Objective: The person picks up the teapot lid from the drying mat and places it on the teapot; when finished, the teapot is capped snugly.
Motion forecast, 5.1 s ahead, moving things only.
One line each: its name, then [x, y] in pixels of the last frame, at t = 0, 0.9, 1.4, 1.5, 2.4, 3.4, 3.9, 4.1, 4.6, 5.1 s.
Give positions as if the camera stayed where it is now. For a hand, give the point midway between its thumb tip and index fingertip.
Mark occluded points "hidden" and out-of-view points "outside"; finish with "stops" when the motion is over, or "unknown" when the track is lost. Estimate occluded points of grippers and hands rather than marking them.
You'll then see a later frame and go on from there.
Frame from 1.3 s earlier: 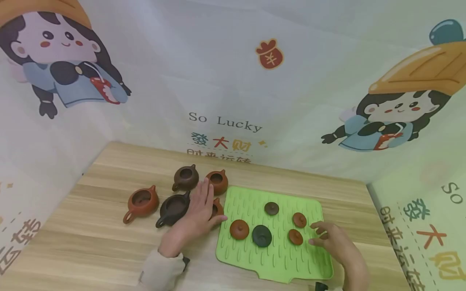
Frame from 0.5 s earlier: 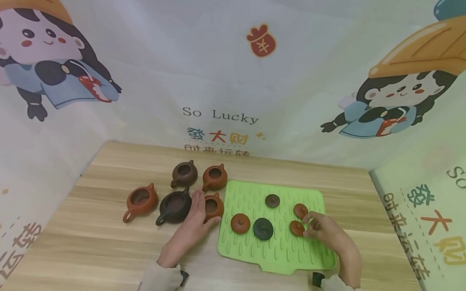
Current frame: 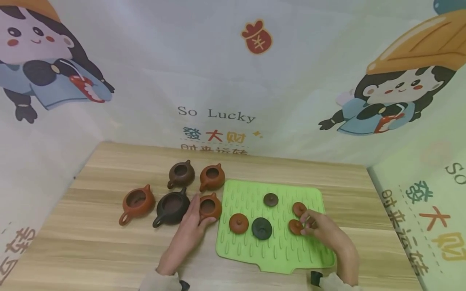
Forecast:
small red clay teapot lid: [295, 227] [292, 228] [281, 222] [277, 222] [254, 217] [221, 207] [208, 206] stops
right hand: [290, 222] [283, 222] [272, 217] [268, 217] [247, 211] [216, 203] [203, 202] [204, 201] [204, 200] [258, 190]

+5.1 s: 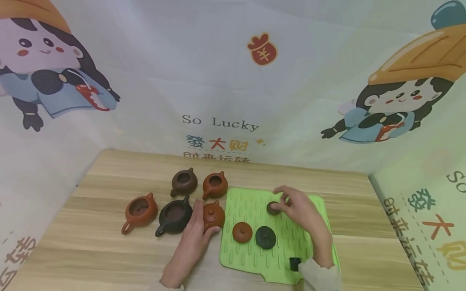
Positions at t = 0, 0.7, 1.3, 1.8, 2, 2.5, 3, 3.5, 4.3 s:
small red clay teapot lid: [302, 218] [302, 218] [303, 217] [299, 212] [292, 207] [266, 200] [248, 193] [231, 185] [216, 181]
left hand: [207, 208] [211, 174] [209, 178] [210, 178] unknown
right hand: [262, 197] [293, 211] [292, 213] [289, 208] [284, 204] [259, 196] [242, 189] [226, 182] [214, 176]

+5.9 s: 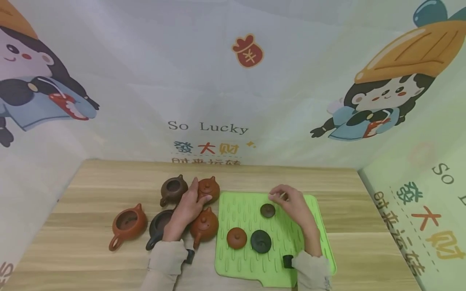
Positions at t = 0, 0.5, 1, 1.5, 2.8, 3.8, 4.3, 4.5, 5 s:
dark brown teapot lid: [267, 210] [267, 210] [266, 211] [266, 211] [238, 194] [199, 188] [185, 183] [183, 183] [174, 185]
right hand: [260, 192] [262, 203] [256, 206] [257, 205] [232, 190] [194, 184] [182, 180] [180, 179] [174, 178]

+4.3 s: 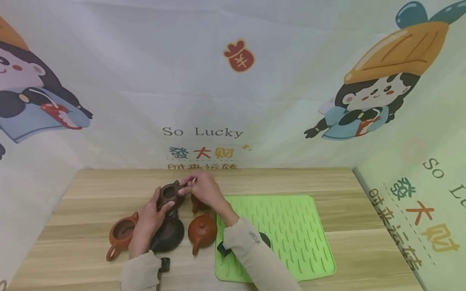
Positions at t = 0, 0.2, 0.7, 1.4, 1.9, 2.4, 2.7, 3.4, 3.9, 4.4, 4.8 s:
dark brown teapot lid: [181, 188] [179, 188] [170, 191] stops
black teapot lid: [265, 239] [265, 239] [265, 239] [265, 239] [265, 239] [265, 239] [265, 239] [261, 247] [260, 246] [255, 241] [246, 237]
left hand: [166, 190] [166, 190] [167, 189] [166, 190] [167, 189] [163, 183] [164, 207] [163, 219] stops
right hand: [178, 186] [177, 184] [170, 184] [166, 187] [167, 186] [240, 210] [254, 233] [252, 237] [251, 236] [248, 233] [239, 228]

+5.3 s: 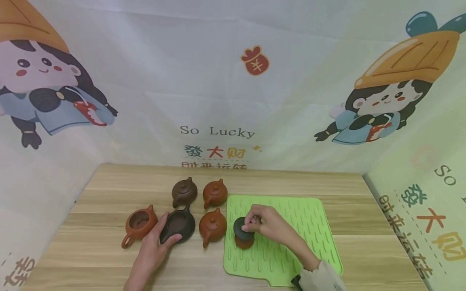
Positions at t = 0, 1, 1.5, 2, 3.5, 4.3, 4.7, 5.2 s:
black teapot lid: [244, 228] [208, 223] [181, 222] [177, 220] [177, 224] stops
larger red clay teapot lid: [244, 241] [244, 241] hidden hidden [244, 240] [244, 240] [241, 234] [219, 224]
left hand: [174, 217] [174, 217] [174, 217] [174, 216] [165, 210] [138, 217] stops
right hand: [238, 221] [205, 217] [182, 217] [176, 212] [236, 232] [237, 233] [233, 228] [214, 219]

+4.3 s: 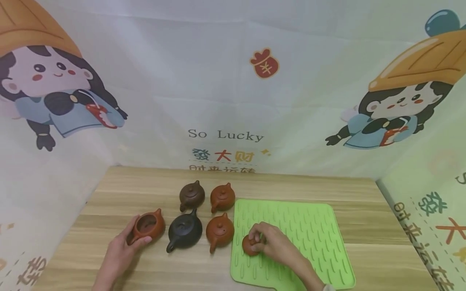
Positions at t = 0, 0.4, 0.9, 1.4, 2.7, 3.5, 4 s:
larger red clay teapot lid: [251, 245] [249, 239] [226, 229] [213, 227] [171, 220] [151, 221] [144, 226]
right hand: [244, 238] [241, 232] [221, 223] [208, 221] [170, 213] [151, 213] [145, 217]

